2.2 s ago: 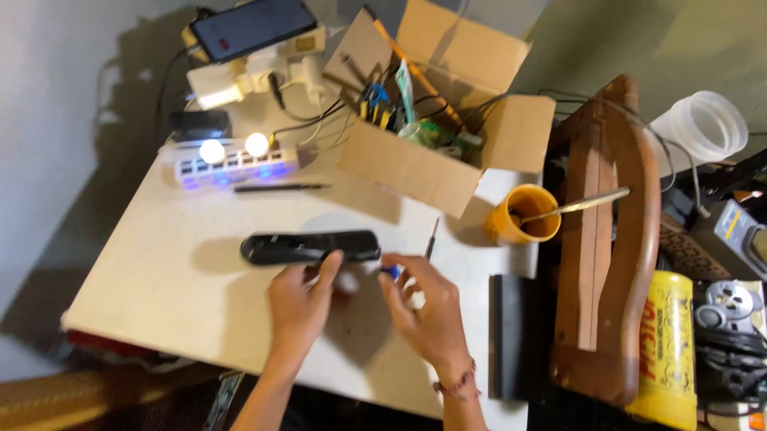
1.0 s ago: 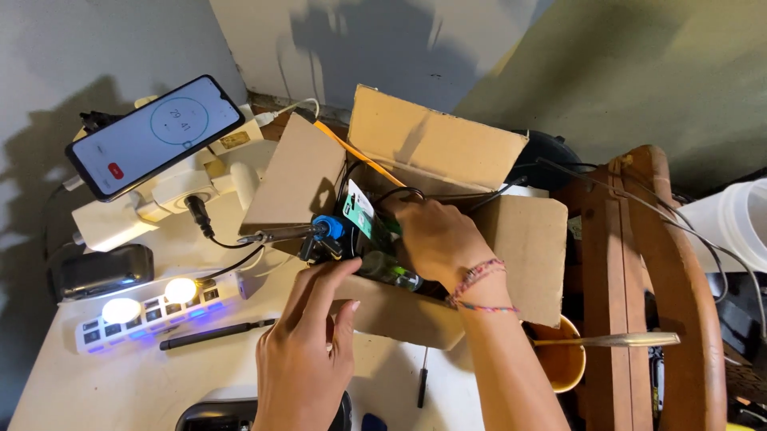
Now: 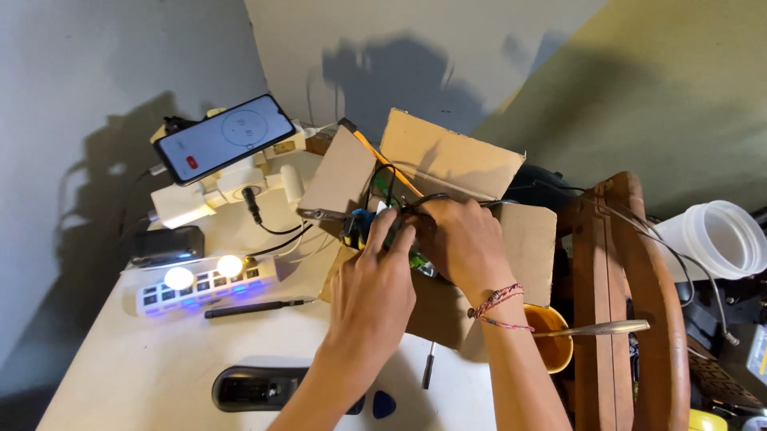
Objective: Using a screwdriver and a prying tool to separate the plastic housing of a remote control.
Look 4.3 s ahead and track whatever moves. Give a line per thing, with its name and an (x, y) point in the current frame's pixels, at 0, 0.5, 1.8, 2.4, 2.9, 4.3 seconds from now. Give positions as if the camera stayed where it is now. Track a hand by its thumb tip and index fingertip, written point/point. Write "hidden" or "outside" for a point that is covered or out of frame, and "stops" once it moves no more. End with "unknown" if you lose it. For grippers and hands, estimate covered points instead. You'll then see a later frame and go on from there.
black remote control: (285, 390) (285, 390) (285, 390) (285, 390) (285, 390) (299, 402)
left hand: (389, 263)/(405, 229) (378, 279)/(404, 240) outside outside outside outside/(307, 388)
right hand: (427, 225)/(427, 230) (422, 229)/(421, 226) outside outside outside outside

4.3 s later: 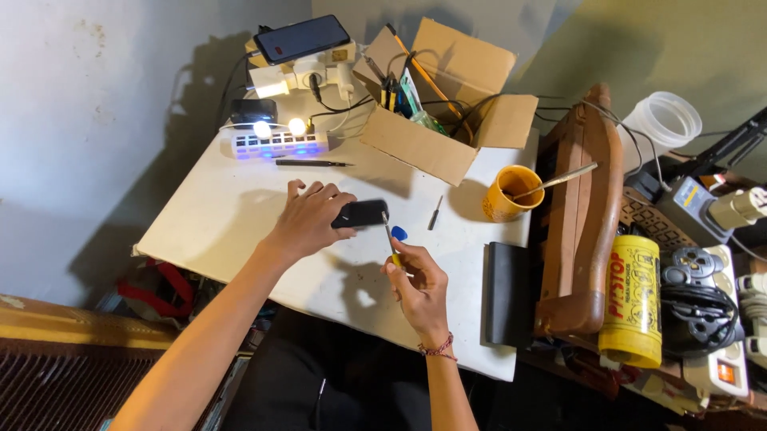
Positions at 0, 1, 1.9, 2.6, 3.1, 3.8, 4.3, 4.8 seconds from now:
black remote control: (343, 214) (315, 222) (332, 206) (330, 200) (353, 222) (351, 209) (320, 186) (314, 192)
yellow-handled screwdriver: (395, 257) (381, 258) (395, 249) (396, 227) (404, 210) (396, 239) (372, 250) (367, 265)
left hand: (352, 234)/(349, 203) (308, 192)/(324, 206) (350, 207)/(335, 201) (362, 202)/(355, 201) (370, 246)/(371, 221) (342, 190)/(352, 190) (306, 174)/(327, 172) (297, 182)/(302, 168)
right hand: (392, 267)/(391, 242) (381, 272)/(378, 241) (400, 254)/(397, 229) (391, 234)/(382, 216) (373, 239)/(386, 207) (369, 244)/(373, 240) (375, 261)/(371, 229) (367, 272)/(355, 249)

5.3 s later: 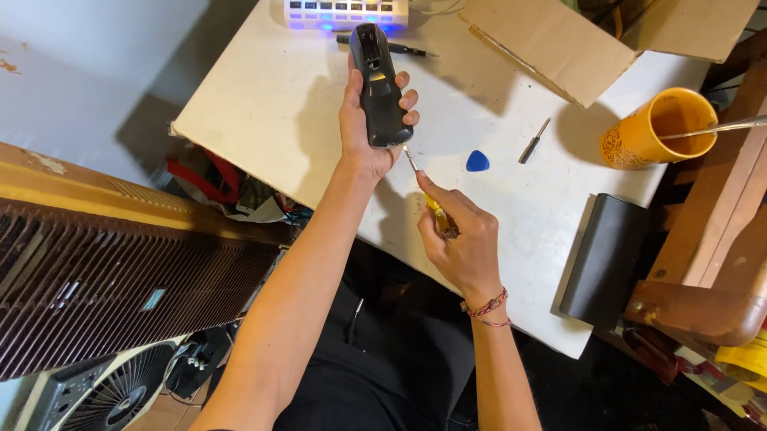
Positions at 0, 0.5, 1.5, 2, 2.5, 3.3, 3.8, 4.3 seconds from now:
black remote control: (379, 86) (377, 88) (382, 95) (381, 100) (381, 99) (384, 103) (388, 99) (380, 100)
left hand: (358, 69)/(364, 45) (358, 72)/(352, 41) (365, 81)/(362, 52) (364, 86)/(364, 56) (364, 87)/(361, 56) (369, 90)/(367, 59) (369, 87)/(403, 71) (373, 76)/(392, 70)
right hand: (429, 208)/(420, 176) (432, 209)/(420, 182) (431, 211)/(425, 184) (433, 212)/(426, 183) (433, 211)/(427, 182) (426, 208)/(418, 182) (431, 217)/(423, 186) (426, 222)/(418, 196)

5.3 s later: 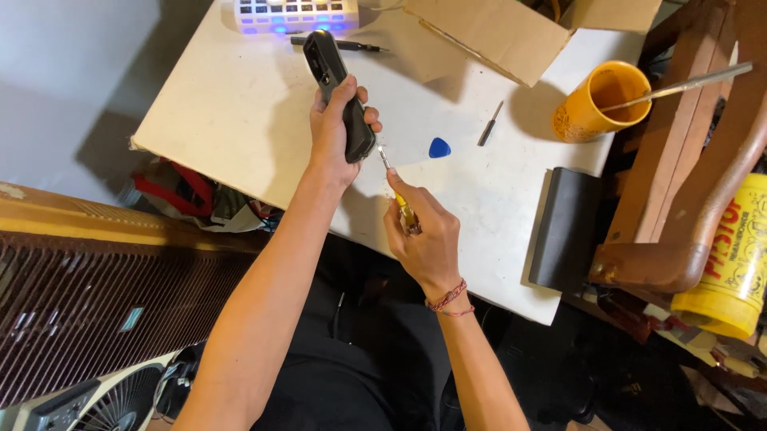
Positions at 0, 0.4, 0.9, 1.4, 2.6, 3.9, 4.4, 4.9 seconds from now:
black remote control: (339, 96) (336, 95) (340, 96) (343, 95) (342, 97) (312, 85) (311, 86) (303, 87)
yellow-handled screwdriver: (400, 200) (395, 202) (396, 202) (394, 197) (392, 200) (381, 181) stops
left hand: (353, 79)/(350, 85) (348, 76)/(346, 81) (355, 75)/(352, 86) (364, 77)/(350, 85) (360, 80)/(347, 84) (300, 60)/(325, 68) (300, 61)/(324, 68) (302, 68)/(314, 68)
right hand: (396, 201)/(389, 175) (394, 203)/(385, 177) (395, 204)/(385, 177) (397, 202)/(386, 175) (392, 207)/(379, 182) (379, 188)/(367, 164) stops

